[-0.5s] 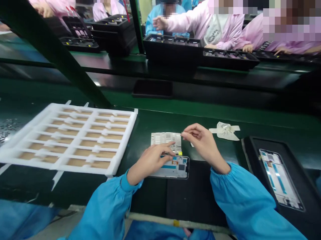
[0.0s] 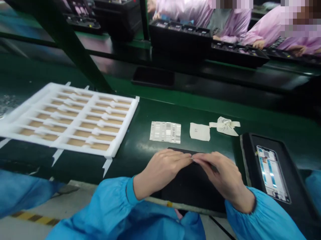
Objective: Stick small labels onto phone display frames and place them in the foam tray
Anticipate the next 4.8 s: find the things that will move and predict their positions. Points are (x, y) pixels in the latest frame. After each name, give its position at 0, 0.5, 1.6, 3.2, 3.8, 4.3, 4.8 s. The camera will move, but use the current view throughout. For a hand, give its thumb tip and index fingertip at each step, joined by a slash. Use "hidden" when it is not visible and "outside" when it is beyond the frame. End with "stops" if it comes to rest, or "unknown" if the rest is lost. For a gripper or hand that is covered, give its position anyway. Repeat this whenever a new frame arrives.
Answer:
phone display frame: (185, 159) (182, 160) (184, 161) (41, 120) (8, 128) (31, 119) (31, 119)
phone display frame: (272, 173) (272, 173) (272, 173) hidden hidden (185, 159) (174, 161)
left hand: (187, 163)/(194, 160) (182, 161)/(185, 160) (178, 162)/(185, 162) (29, 115)/(35, 112) (11, 119)/(39, 114) (182, 154)/(184, 146) (184, 154)/(181, 152)
right hand: (199, 162)/(195, 160) (197, 162)/(191, 159) (194, 169)/(189, 162) unknown

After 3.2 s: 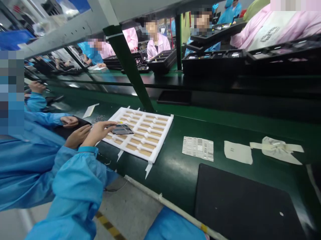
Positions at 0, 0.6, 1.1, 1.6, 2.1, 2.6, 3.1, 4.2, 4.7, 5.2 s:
phone display frame: (120, 129) (112, 133) (121, 128) (121, 128) (121, 128) (121, 128) hidden hidden hidden hidden
phone display frame: hidden hidden (221, 178) (208, 178) (206, 179) (220, 187) (220, 187) (218, 193) (218, 194) (214, 191)
left hand: (117, 126)/(117, 125) (114, 128)/(121, 126) (216, 166)/(217, 161) (218, 170)/(215, 168) (215, 171)/(212, 168) (219, 187)/(218, 187) (230, 193)/(235, 193) (228, 192)/(228, 193) (217, 193)/(229, 195) (219, 176)/(225, 180)

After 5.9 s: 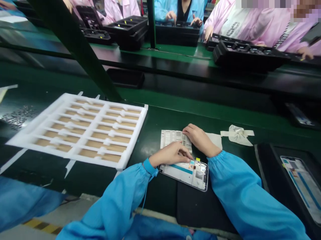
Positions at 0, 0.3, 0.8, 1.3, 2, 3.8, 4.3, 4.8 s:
phone display frame: (185, 173) (184, 175) (203, 185) (233, 209) (210, 201) (61, 145) (37, 145) (42, 147)
phone display frame: (303, 187) (303, 187) (303, 187) (303, 187) (303, 187) hidden hidden (237, 168)
left hand: (191, 162)/(193, 161) (191, 163)/(192, 162) (195, 168)/(199, 170) (198, 185)/(209, 181) (196, 186)/(201, 183) (49, 137)/(53, 135) (52, 130)/(50, 124) (220, 196)/(213, 163)
right hand: (185, 132)/(183, 135) (186, 129)/(186, 132) (217, 145)/(217, 144) (224, 191)/(223, 193) (218, 193)/(204, 188) unknown

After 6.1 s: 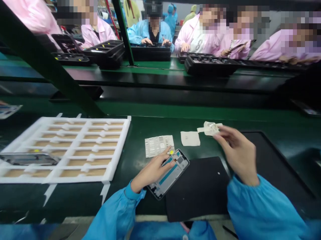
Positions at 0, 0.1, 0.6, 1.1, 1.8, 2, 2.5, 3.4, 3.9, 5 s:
phone display frame: (169, 175) (171, 175) (181, 193) (177, 198) (174, 195) (175, 195) (182, 195) (199, 183) (198, 182) (190, 190)
black plastic tray: hidden hidden (254, 163) (254, 163) (227, 107) (191, 104) (164, 106) stops
black plastic tray: (273, 163) (273, 163) (283, 133) (132, 96) stops
left hand: (177, 164)/(176, 165) (177, 165)/(176, 167) (183, 190)/(187, 186) (180, 194)/(174, 199) (178, 185)/(172, 192) (178, 186)/(171, 193) (181, 189)/(182, 189) (198, 186)/(200, 184) (193, 183)/(196, 181) (192, 193)/(198, 188)
right hand: (216, 134)/(215, 131) (242, 153)/(240, 152) (272, 151)/(266, 147) (198, 131)/(196, 133) (228, 124)/(223, 126) (196, 111)/(196, 116) (176, 121)/(177, 120) (207, 183)/(202, 178) (208, 179)/(208, 180) (214, 191)/(205, 188)

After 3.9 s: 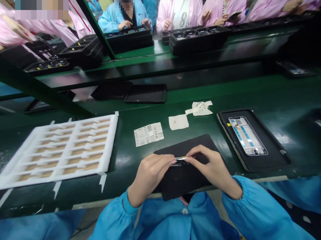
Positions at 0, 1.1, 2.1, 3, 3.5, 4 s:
phone display frame: (178, 161) (171, 168) (159, 160) (158, 160) (165, 166) (160, 167)
left hand: (173, 162)/(176, 160) (172, 171)/(178, 166) (162, 149)/(164, 149) (162, 149)/(164, 149) (162, 170)/(169, 165) (157, 172)/(160, 168)
right hand: (187, 157)/(188, 157) (194, 166)/(182, 165) (155, 125)/(153, 129) (153, 111)/(154, 112) (175, 166)/(172, 161) (168, 166)/(164, 165)

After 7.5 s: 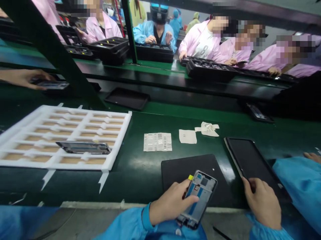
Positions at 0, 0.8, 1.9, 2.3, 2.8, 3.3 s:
phone display frame: (197, 199) (167, 168) (173, 161) (186, 172) (194, 166) (198, 170)
black plastic tray: (253, 167) (171, 105) stops
left hand: (199, 197)/(198, 193) (170, 163)/(171, 161) (177, 159)/(175, 156) (184, 173)/(179, 172) (182, 171)/(187, 170) (188, 174)/(189, 173)
right hand: (244, 177)/(248, 179) (170, 131)/(169, 133) (189, 128)/(189, 128) (192, 167)/(193, 170) (194, 168)/(194, 166) (199, 175)/(196, 174)

